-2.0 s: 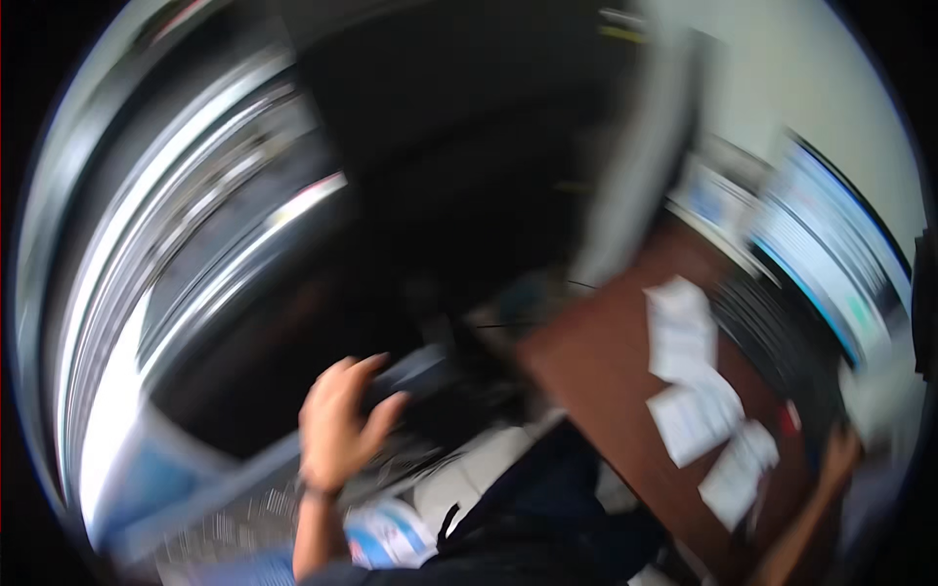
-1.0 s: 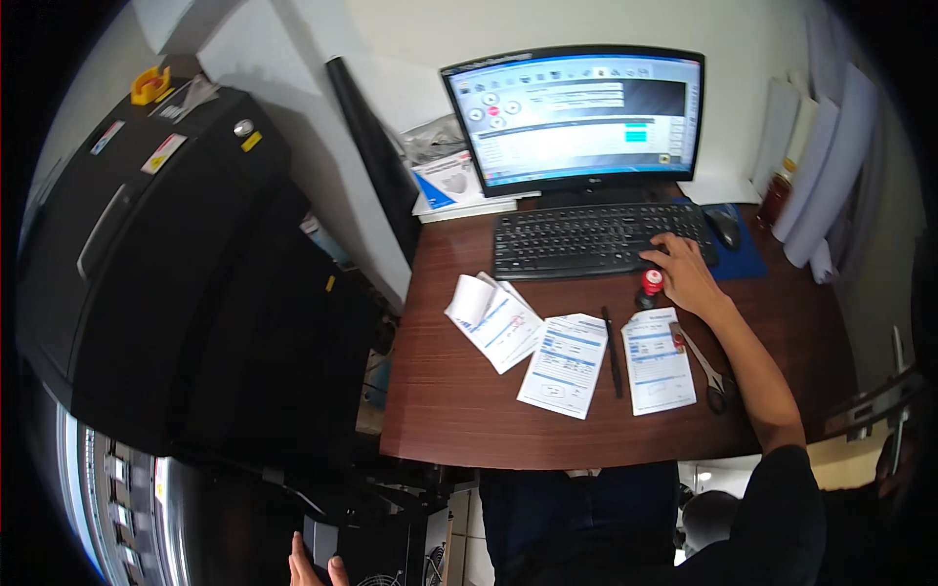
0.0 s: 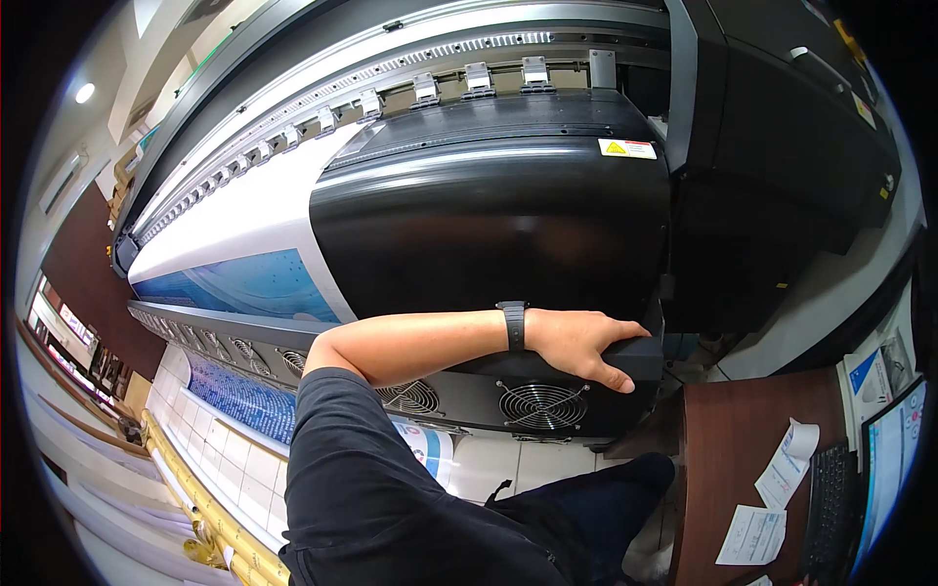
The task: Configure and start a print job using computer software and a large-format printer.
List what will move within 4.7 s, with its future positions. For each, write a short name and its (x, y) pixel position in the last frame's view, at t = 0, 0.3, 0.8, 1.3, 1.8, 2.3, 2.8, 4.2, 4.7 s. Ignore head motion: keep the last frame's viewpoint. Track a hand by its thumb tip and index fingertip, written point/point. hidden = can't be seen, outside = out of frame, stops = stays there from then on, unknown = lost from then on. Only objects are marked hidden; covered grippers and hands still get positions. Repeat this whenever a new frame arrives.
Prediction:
left hand: (628, 392)/(643, 339) (629, 390)/(642, 338) (621, 390)/(654, 323) (631, 426)/(649, 387) (627, 442)/(649, 399) (629, 444)/(653, 402) (628, 441)/(653, 401) (627, 444)/(651, 401) (633, 438)/(663, 404)

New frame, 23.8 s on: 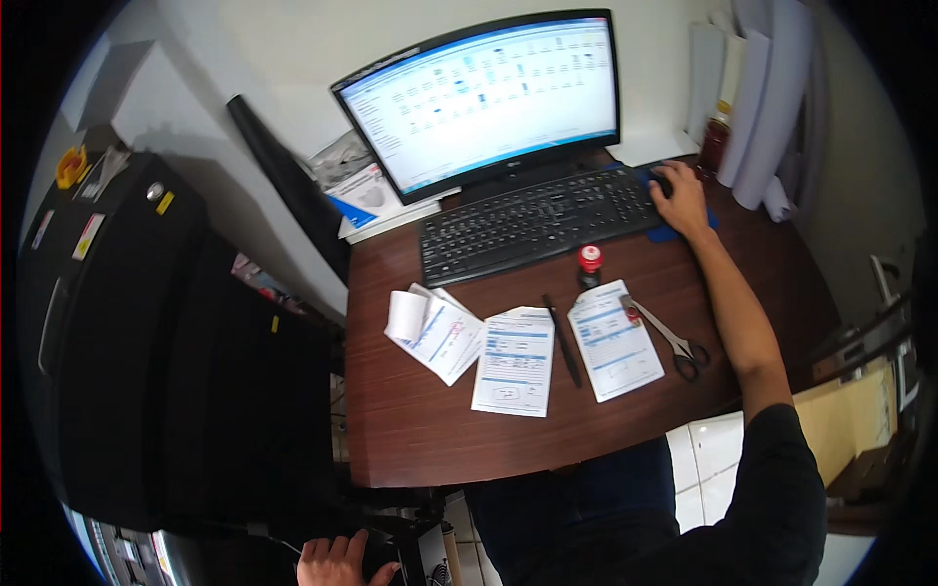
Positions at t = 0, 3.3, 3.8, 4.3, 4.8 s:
right hand: (655, 184)/(660, 167) (658, 185)/(668, 161) (657, 180)/(669, 160) (664, 114)/(639, 105) (499, 86)/(500, 90)

